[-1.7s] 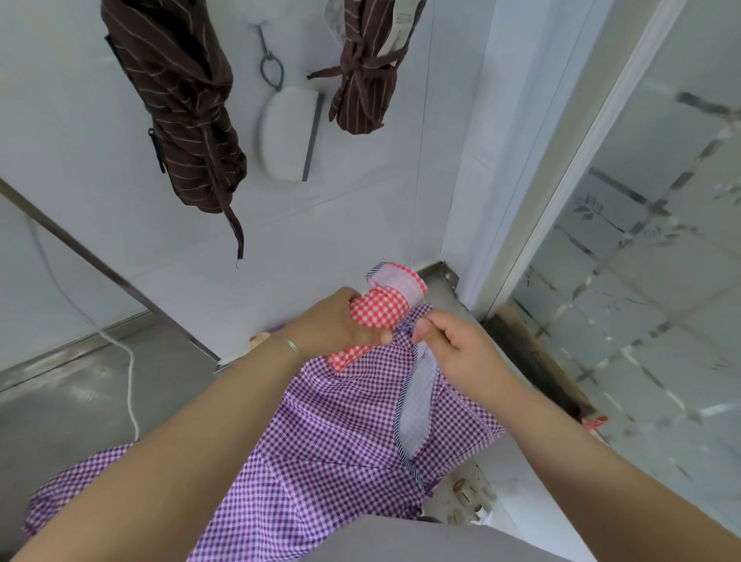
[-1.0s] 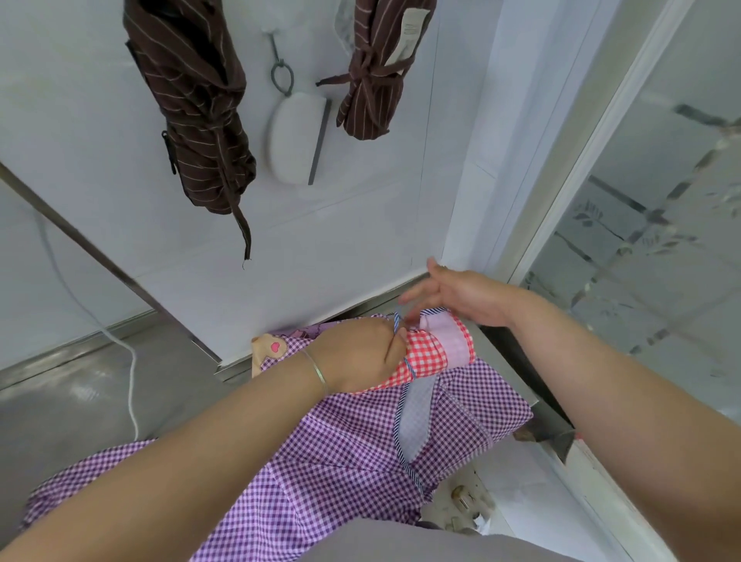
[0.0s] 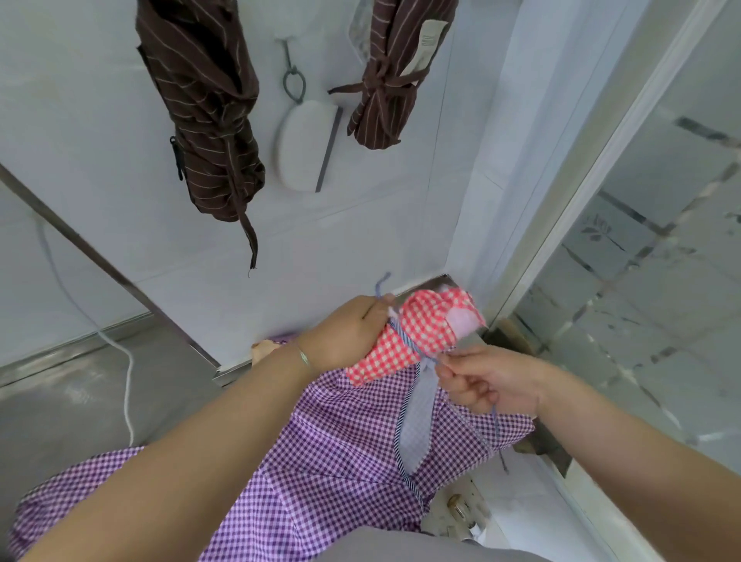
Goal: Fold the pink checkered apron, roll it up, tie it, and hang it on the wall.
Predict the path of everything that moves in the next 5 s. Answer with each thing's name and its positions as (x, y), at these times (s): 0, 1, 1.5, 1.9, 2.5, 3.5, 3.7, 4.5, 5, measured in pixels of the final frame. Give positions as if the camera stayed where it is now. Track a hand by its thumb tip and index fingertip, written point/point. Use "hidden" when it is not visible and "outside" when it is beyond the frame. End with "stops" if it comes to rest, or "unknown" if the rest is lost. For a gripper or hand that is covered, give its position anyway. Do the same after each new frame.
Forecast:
pink checkered apron: (411, 333) (377, 418) (367, 416) (361, 418) (364, 436) (371, 449) (374, 451) (382, 444) (382, 439)
left hand: (396, 292)/(383, 334) (373, 383)/(366, 402) (352, 394)/(344, 396) (355, 388)/(353, 413) (354, 406)/(363, 418) (361, 423)/(365, 416) (359, 423)/(368, 413) (360, 412)/(367, 414) (356, 417)/(371, 414)
right hand: (425, 364)/(445, 378) (380, 379)/(380, 378) (375, 410)/(378, 399) (377, 430)/(377, 412) (372, 427)/(374, 424) (373, 428)/(380, 431) (374, 418)/(374, 421) (374, 419)/(373, 415) (387, 399)/(392, 409)

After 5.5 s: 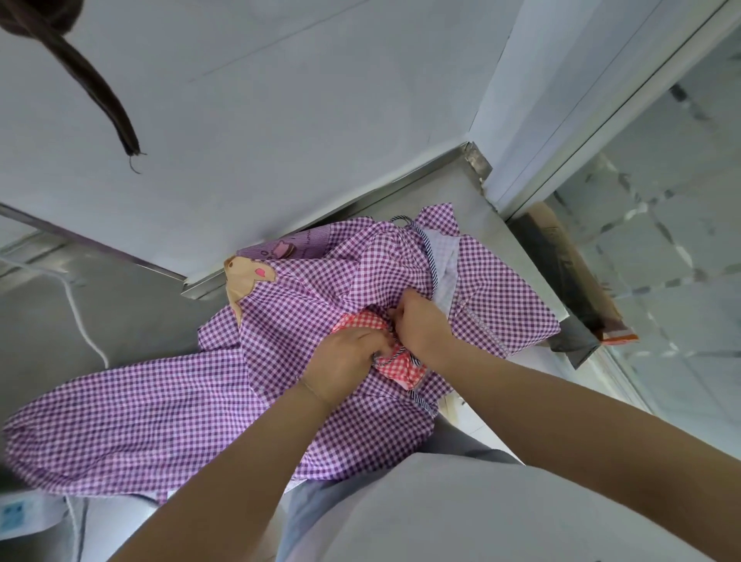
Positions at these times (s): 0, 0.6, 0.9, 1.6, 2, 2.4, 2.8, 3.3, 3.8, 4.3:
pink checkered apron: (391, 357) (392, 362) (395, 365) (389, 366) (384, 372) (391, 366) (390, 360) (388, 361) (380, 358) (361, 341)
left hand: (373, 345)/(387, 352) (388, 329)/(379, 330) (381, 327)/(388, 325) (381, 341)/(383, 340) (376, 349)/(381, 346) (377, 338)/(377, 329) (373, 333)/(371, 317) (362, 341)/(372, 330) (360, 353)/(369, 352) (356, 338)/(361, 341)
right hand: (396, 307)/(404, 309) (399, 321)/(404, 340) (389, 322)/(393, 341) (399, 340)/(397, 348) (393, 363)/(403, 368) (385, 332)/(378, 328) (380, 336)/(375, 329) (385, 337)/(382, 334) (392, 341)/(397, 339) (359, 371)/(374, 330)

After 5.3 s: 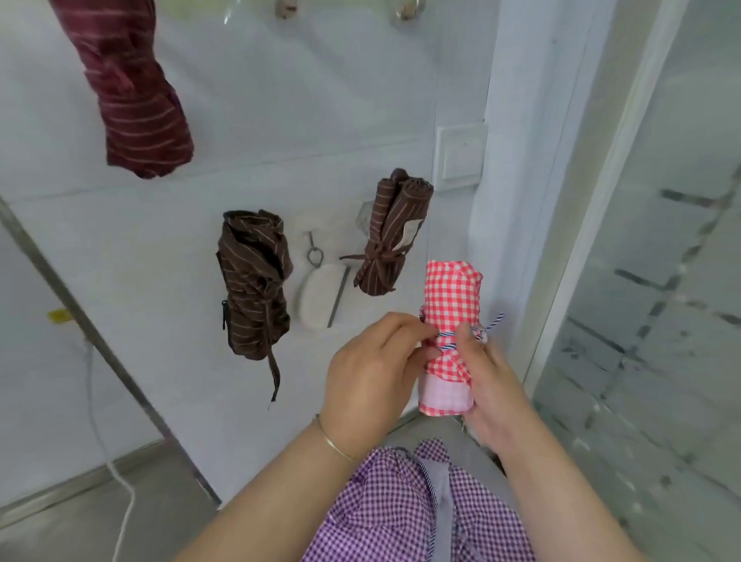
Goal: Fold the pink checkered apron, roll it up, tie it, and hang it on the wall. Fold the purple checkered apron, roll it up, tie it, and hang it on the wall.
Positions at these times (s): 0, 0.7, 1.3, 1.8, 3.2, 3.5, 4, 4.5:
pink checkered apron: (450, 336) (413, 61) outside outside (277, 102) stops
purple checkered apron: (399, 510) (399, 510) (399, 510) (399, 510) (399, 510) (399, 510) outside outside
left hand: (433, 341)/(431, 327) (370, 100)/(373, 100) outside outside (400, 221)/(404, 200) (414, 433)/(415, 428) (403, 550)/(398, 549) outside
right hand: (455, 319)/(433, 315) (405, 68)/(412, 87) outside outside (425, 208)/(418, 200) (430, 408)/(425, 410) outside outside

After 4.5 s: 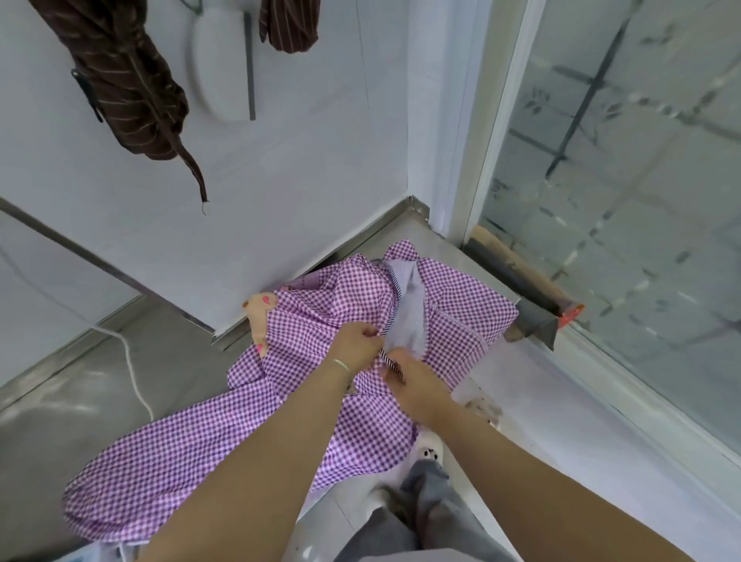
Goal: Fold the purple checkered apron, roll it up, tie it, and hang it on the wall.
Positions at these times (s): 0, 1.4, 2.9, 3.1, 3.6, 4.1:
left hand: (380, 340)/(382, 339) (388, 302)/(370, 293) (438, 238)/(440, 216) (388, 278)/(403, 240) (435, 219)/(397, 220) outside/(458, 8)
right hand: (380, 366)/(382, 361) (413, 369)/(410, 374) (442, 232)/(446, 241) (516, 179)/(510, 197) (619, 170)/(606, 144) outside

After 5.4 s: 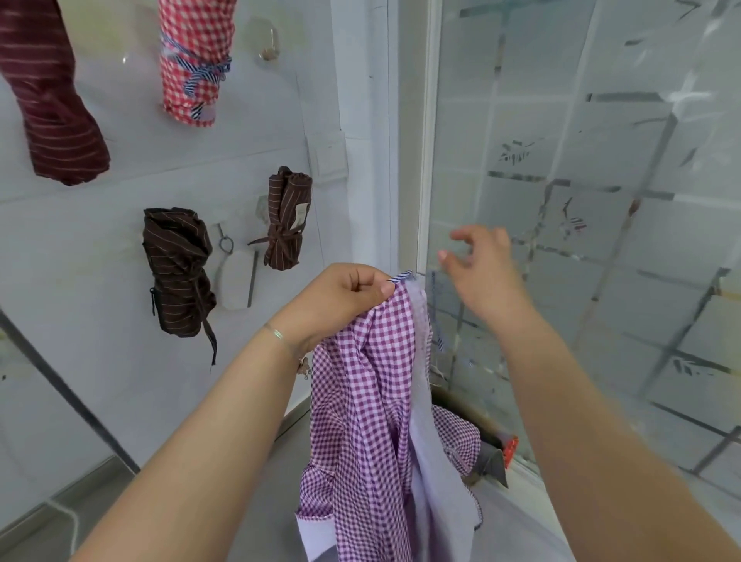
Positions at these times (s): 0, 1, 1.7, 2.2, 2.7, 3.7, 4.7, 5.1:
purple checkered apron: (376, 429) (382, 445) (377, 483) (398, 526) outside outside outside outside
left hand: (391, 286)/(402, 298) (392, 292)/(392, 306) (384, 316)/(385, 321) (432, 328)/(432, 339) (614, 400)/(611, 415) (484, 379)/(497, 388) (286, 468)/(295, 475) (429, 460)/(406, 431)
right hand: (438, 247)/(444, 247) (399, 312)/(411, 326) (390, 360)/(405, 385) (425, 438)/(455, 469) (729, 460)/(740, 499) outside outside (468, 521)/(466, 537)

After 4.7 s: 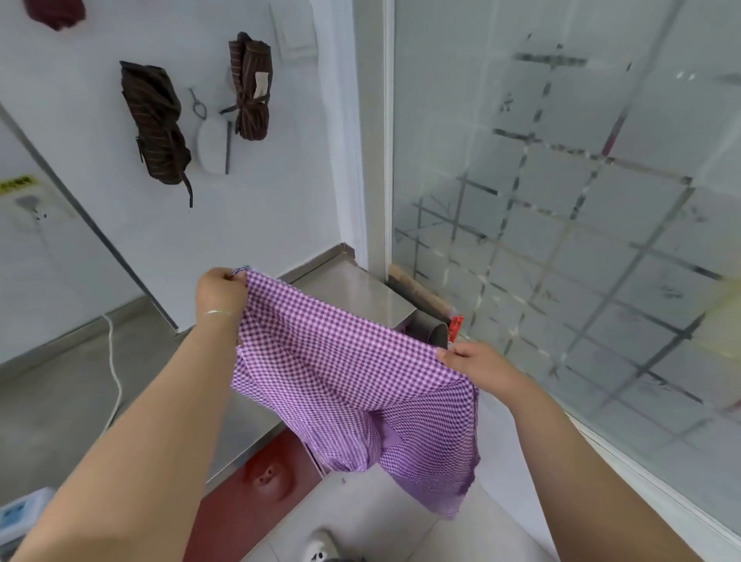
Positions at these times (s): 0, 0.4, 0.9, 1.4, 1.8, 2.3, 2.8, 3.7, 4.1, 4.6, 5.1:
purple checkered apron: (359, 382) (353, 402) (312, 375) (306, 354) (305, 356) (327, 372) (345, 387) (354, 356) (355, 383) (344, 373) (354, 391)
left hand: (237, 274)/(244, 280) (332, 267)/(322, 252) (342, 293)/(332, 298) (326, 270)/(323, 277) (345, 262)/(338, 272) (368, 270)/(360, 279) (375, 280)/(368, 284) (376, 237)/(374, 243) (390, 254)/(385, 258) (314, 228)/(301, 232) (269, 303)/(251, 316)
right hand: (432, 349)/(441, 370) (355, 310)/(352, 319) (322, 283)/(332, 297) (333, 295)/(339, 302) (340, 292)/(345, 293) (343, 312)/(352, 310) (386, 325)/(393, 343) (391, 337)/(392, 349) (400, 296)/(389, 314) (426, 359)/(426, 378) (440, 374)/(439, 374)

